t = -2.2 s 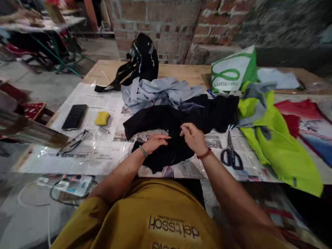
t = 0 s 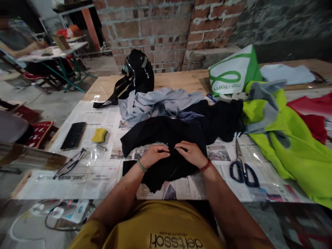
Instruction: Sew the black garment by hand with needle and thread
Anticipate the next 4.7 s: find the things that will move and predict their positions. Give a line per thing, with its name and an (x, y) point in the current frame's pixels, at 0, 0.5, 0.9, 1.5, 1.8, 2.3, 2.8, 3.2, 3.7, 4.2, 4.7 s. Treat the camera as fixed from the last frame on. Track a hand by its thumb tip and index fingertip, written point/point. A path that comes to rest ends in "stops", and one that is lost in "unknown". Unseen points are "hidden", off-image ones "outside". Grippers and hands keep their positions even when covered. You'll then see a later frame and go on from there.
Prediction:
sewing needle with thread: (174, 148) (175, 150) (173, 151) (175, 151) (177, 153) (177, 155) (175, 157) (173, 155) (171, 155) (170, 154) (172, 151)
left hand: (170, 155)/(170, 153) (171, 154)/(170, 153) (173, 156)/(173, 155) (175, 158)/(176, 157) (175, 159)/(178, 159) (175, 160)/(178, 159) (172, 154)/(173, 154) (171, 153)/(169, 153) (171, 156)/(171, 155) (170, 155)/(169, 157) (169, 155)/(168, 157)
right hand: (176, 148)/(173, 149) (177, 150)/(174, 151) (178, 151)/(172, 151) (177, 149)/(175, 146) (178, 148)/(176, 151) (174, 146)/(179, 154) (177, 145)/(173, 147) (180, 150)/(175, 148) (173, 157)/(170, 156) (173, 155)/(170, 156) (174, 149)/(172, 150)

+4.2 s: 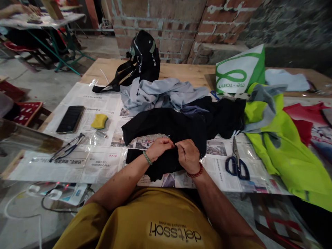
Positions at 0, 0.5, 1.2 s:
sewing needle with thread: (176, 145) (179, 141) (220, 162)
right hand: (179, 145)/(175, 147) (182, 140)/(180, 141) (227, 164)/(224, 164)

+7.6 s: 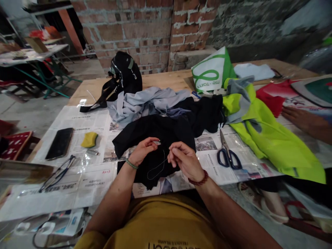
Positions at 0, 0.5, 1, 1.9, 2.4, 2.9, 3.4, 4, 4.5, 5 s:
sewing needle with thread: (170, 149) (175, 146) (166, 152) (166, 158) (165, 157) (164, 157) (164, 155) (164, 155) (163, 154) (165, 152)
left hand: (158, 146)/(159, 140) (160, 148)/(161, 150) (158, 152)/(157, 152) (161, 156)/(161, 154) (160, 156)/(162, 153) stops
right hand: (174, 148)/(171, 149) (178, 146)/(175, 145) (169, 154)/(165, 152) (168, 160)/(166, 159) (168, 160)/(165, 160) (166, 159)/(164, 160) (166, 158)/(163, 159) (165, 157)/(162, 158) (166, 155)/(163, 155) (169, 152)/(168, 148)

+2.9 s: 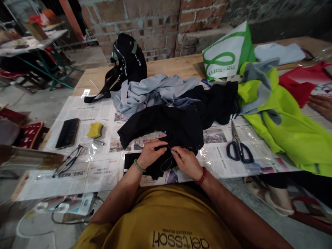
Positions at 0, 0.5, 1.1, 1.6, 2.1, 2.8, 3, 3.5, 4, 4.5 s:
sewing needle with thread: (170, 149) (170, 147) (171, 147) (170, 146) (172, 144) (172, 138) (172, 139) (169, 144) (174, 142) (174, 143)
right hand: (173, 152)/(170, 153) (172, 150)/(170, 151) (172, 149)/(168, 150) (172, 148)/(169, 147) (176, 144)/(175, 140) (175, 138)/(171, 133) (176, 142)/(174, 138) (171, 146)/(169, 146) (175, 139)/(175, 142) (176, 138)/(178, 139)

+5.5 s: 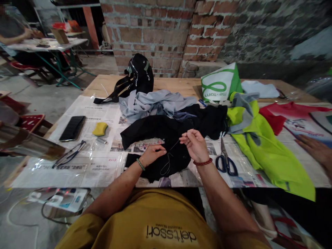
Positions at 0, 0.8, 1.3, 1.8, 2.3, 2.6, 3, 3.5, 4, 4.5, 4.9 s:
sewing needle with thread: (181, 139) (214, 105) (232, 99) (242, 91) (237, 89) (174, 132) (166, 144) (165, 147) (169, 142) (171, 144) (178, 144)
left hand: (167, 152)/(166, 153) (166, 152)/(166, 153) (167, 152)/(165, 153) (166, 152)/(165, 152) (166, 153)/(165, 152) (164, 152)/(165, 151) (164, 152)/(164, 151) (164, 152)/(164, 151) (166, 158)/(167, 158) (167, 163)/(171, 164) (166, 163)/(171, 164)
right hand: (189, 132)/(189, 132) (224, 102)/(226, 104) (247, 92)/(252, 90) (259, 83)/(264, 81) (249, 85)/(251, 82) (178, 133)/(174, 134) (171, 145)/(165, 146) (171, 147)/(164, 149) (173, 142)/(168, 141) (175, 146)/(170, 145) (181, 145)/(176, 144)

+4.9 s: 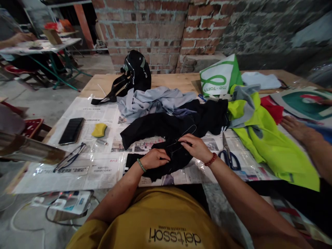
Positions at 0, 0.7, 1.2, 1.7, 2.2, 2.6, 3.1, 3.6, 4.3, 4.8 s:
sewing needle with thread: (178, 141) (173, 141) (171, 145) (168, 146) (167, 145) (166, 148) (178, 141) (167, 148) (169, 148) (171, 146)
left hand: (168, 161)/(172, 162) (167, 153)/(168, 152) (165, 152)/(165, 151) (166, 153)/(167, 152) (166, 152)/(168, 152) (165, 149)/(167, 149) (163, 146)/(162, 146) (167, 150)/(166, 150) stops
right hand: (182, 143)/(177, 142) (176, 140)/(172, 141) (174, 144)/(171, 146) (169, 144)/(169, 146) (165, 141)/(169, 147) (165, 143)/(169, 150) (181, 141)/(178, 140) (168, 153)/(166, 148) (170, 149)/(168, 149) (173, 145)/(171, 147)

